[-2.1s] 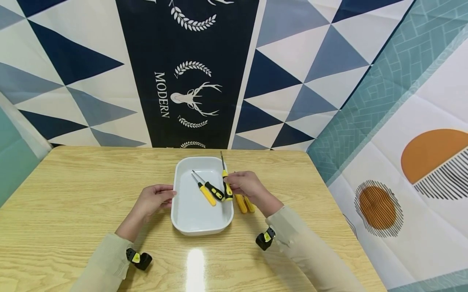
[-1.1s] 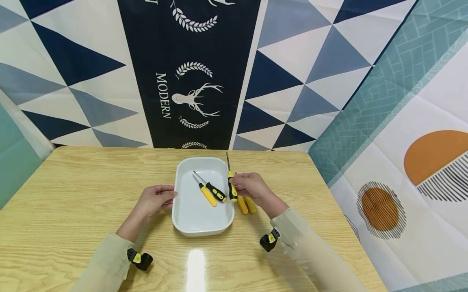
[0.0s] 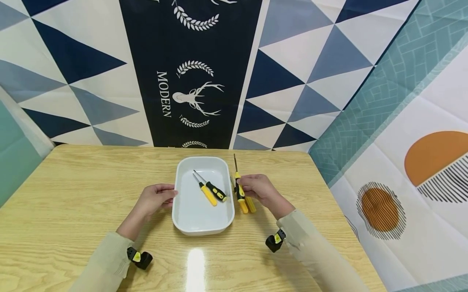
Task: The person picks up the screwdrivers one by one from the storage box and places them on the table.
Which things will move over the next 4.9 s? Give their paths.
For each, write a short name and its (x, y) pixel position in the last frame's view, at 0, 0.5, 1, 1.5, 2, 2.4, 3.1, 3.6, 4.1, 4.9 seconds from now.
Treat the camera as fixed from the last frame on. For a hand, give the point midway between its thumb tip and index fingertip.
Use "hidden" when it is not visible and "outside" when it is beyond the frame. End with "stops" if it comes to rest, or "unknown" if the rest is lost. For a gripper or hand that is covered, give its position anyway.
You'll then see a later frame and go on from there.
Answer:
black and yellow screwdriver: (238, 183) (243, 184) (245, 184) (249, 184) (250, 184) (252, 185) (252, 187) (254, 188) (255, 189) (257, 190)
right hand: (245, 180) (250, 181) (253, 181) (256, 181) (258, 182) (260, 182) (261, 184) (261, 185) (263, 186) (264, 188)

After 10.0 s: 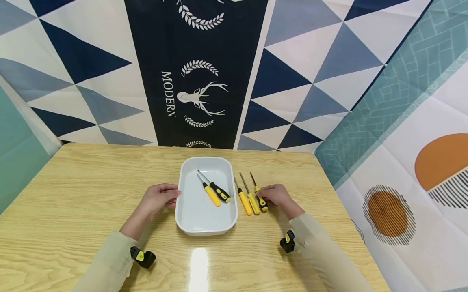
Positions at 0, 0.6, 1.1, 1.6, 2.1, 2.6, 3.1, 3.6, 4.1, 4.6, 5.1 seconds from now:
left hand: (187, 190) (187, 190) (187, 189) (187, 189) (187, 190) (187, 190) (187, 190) (180, 186) (179, 185) (184, 183) (193, 180)
right hand: (265, 193) (265, 193) (267, 193) (268, 192) (269, 189) (259, 187) (246, 187) (240, 188) stops

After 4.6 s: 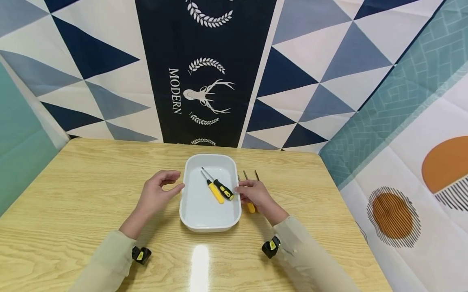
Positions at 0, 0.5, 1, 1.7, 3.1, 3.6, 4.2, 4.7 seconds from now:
left hand: (189, 179) (198, 177) (209, 176) (215, 180) (218, 186) stops

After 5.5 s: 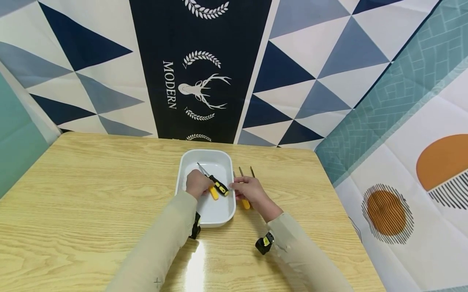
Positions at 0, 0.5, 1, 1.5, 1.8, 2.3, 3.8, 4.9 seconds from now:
yellow-handled screwdriver: (209, 185) (207, 185) (206, 183) (204, 178) (202, 176) (196, 175) (133, 185) (126, 192)
left hand: (216, 184) (213, 184) (212, 183) (211, 179) (211, 176) (205, 175) (139, 183) (133, 193)

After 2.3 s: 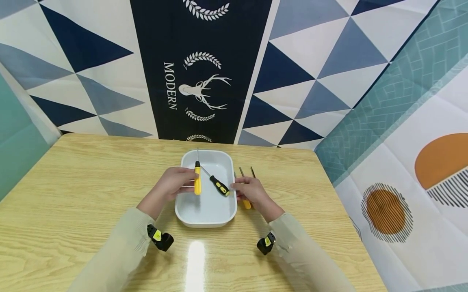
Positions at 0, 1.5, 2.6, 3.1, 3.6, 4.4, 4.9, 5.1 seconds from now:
yellow-handled screwdriver: (197, 175) (134, 186) (127, 193) (126, 194) (125, 195) (123, 195) stops
left hand: (206, 175) (141, 184) (134, 194) (133, 194) (131, 194) (128, 195) (125, 195) (123, 194)

